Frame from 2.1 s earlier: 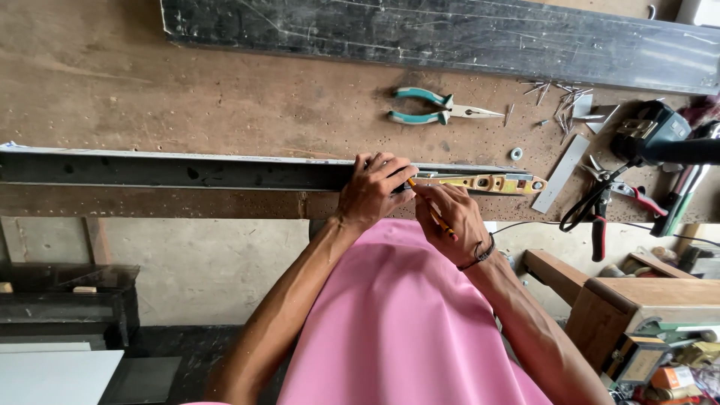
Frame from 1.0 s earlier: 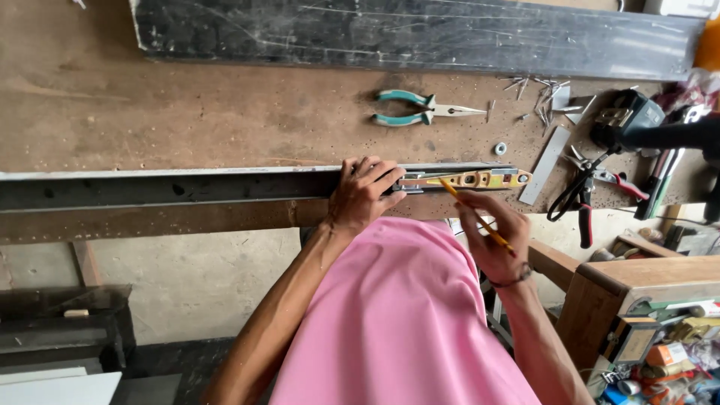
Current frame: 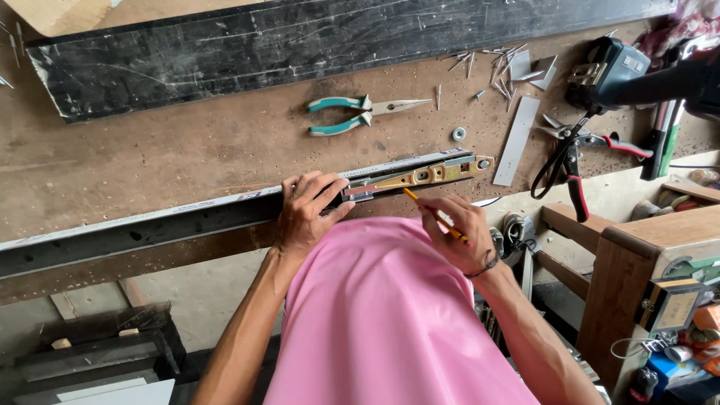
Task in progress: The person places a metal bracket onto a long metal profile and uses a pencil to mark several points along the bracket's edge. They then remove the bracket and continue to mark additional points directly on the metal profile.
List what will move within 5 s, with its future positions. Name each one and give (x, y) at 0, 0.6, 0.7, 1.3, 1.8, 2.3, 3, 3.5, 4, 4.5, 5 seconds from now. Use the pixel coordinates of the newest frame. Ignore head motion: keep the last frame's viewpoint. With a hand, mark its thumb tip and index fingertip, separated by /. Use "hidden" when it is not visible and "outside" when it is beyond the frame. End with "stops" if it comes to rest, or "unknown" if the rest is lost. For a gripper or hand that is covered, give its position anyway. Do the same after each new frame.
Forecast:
yellow pencil: (435, 216) (406, 220) (418, 219) (412, 178) (417, 180) (440, 174) (432, 175) (437, 215) (428, 218) (495, 213) (459, 197)
right hand: (422, 212)/(417, 211) (392, 215)/(387, 215) (405, 216)/(397, 215) (399, 176)/(391, 180) (407, 182)/(402, 181) (428, 169)/(424, 173) (416, 175)/(406, 176) (425, 215)/(416, 209) (418, 214)/(408, 209) (476, 209)/(470, 200) (446, 193)/(438, 188)

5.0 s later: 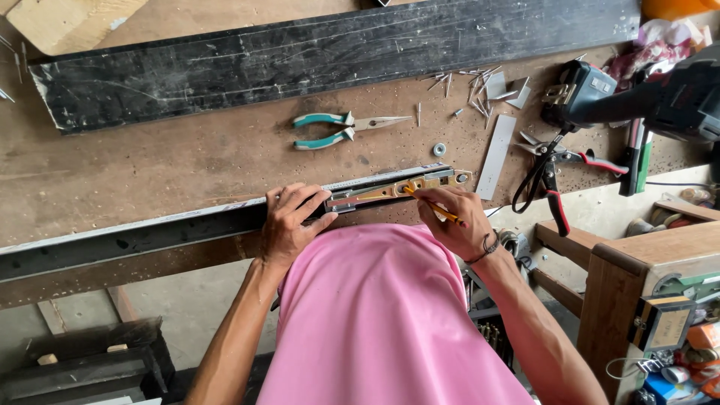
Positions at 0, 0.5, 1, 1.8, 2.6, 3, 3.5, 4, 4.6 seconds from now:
yellow pencil: (434, 207) (430, 206) (432, 206) (446, 212) (496, 169) (493, 166) (483, 166) (484, 166) (501, 162)
right hand: (422, 204)/(414, 198) (418, 203)/(412, 199) (418, 204)/(413, 200) (429, 209)/(419, 204) (460, 195)/(470, 158) (459, 195)/(463, 159) (453, 197)/(453, 164) (454, 196)/(453, 166) (468, 188)/(471, 151)

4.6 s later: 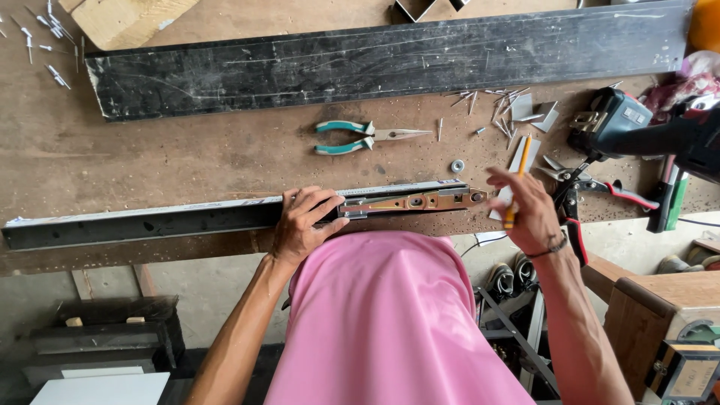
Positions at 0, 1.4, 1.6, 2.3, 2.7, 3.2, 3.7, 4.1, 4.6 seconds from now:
yellow pencil: (519, 183) (414, 226) (413, 226) (420, 228) (428, 229) (428, 229) (429, 229) (429, 228) (442, 232)
right hand: (483, 206)/(489, 169) (397, 221)/(389, 220) (396, 222)/(388, 220) (403, 222)/(394, 220) (409, 223)/(400, 220) (409, 223)/(402, 219) (411, 223)/(403, 220) (411, 222)/(402, 219) (419, 224)/(408, 220)

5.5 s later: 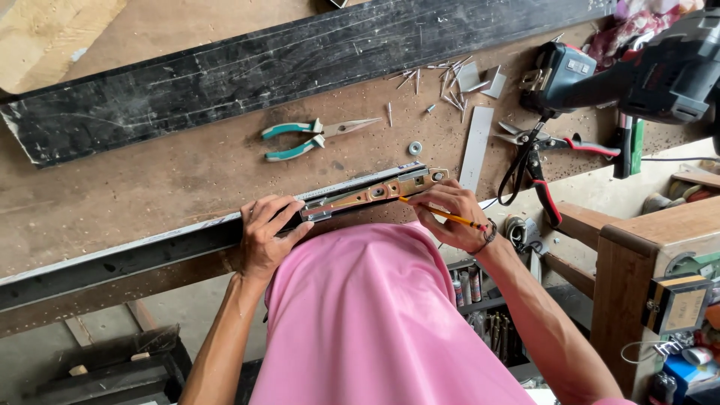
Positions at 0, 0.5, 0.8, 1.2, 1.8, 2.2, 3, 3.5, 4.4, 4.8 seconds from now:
yellow pencil: (443, 214) (450, 223) (465, 221) (481, 189) (475, 182) (489, 183) (399, 227) stops
right hand: (416, 206)/(410, 208) (422, 217)/(417, 218) (438, 209)/(429, 205) (466, 177)/(456, 157) (443, 180)/(448, 156) (467, 173)/(465, 155) (379, 224)/(369, 216) (378, 218)/(370, 215) stops

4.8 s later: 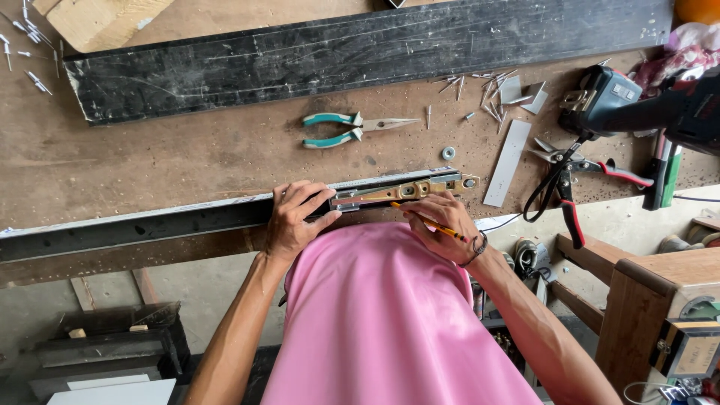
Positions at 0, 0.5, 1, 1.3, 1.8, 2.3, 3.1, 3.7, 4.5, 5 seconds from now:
yellow pencil: (429, 222) (468, 231) (470, 227) (470, 224) (463, 223) (455, 225) (456, 226) (457, 224) (455, 231) (454, 220)
right hand: (409, 214)/(401, 210) (444, 222)/(438, 218) (445, 215)/(439, 212) (445, 213)/(441, 210) (444, 215)/(440, 216) (438, 218)/(434, 218) (437, 218)/(432, 214) (437, 216)/(433, 215) (435, 222)/(431, 218) (437, 215)/(432, 215)

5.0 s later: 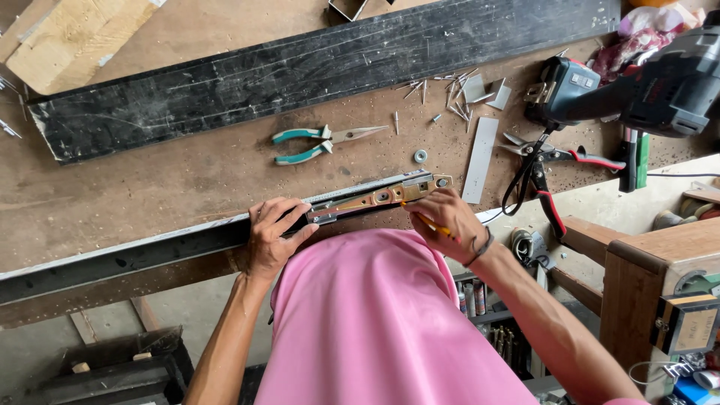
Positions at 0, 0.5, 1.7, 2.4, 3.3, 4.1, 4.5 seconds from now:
yellow pencil: (428, 220) (441, 212) (483, 205) (448, 186) (456, 185) (536, 124) (502, 49)
brass-colored metal bracket: (381, 197) (381, 197) (381, 197) (380, 199) (379, 200) (405, 106) (404, 52)
right hand: (410, 216)/(406, 217) (420, 209)/(413, 211) (451, 190)/(432, 176) (430, 201)/(420, 171) (433, 199)/(425, 173) (492, 114)/(484, 116) (470, 42)/(464, 32)

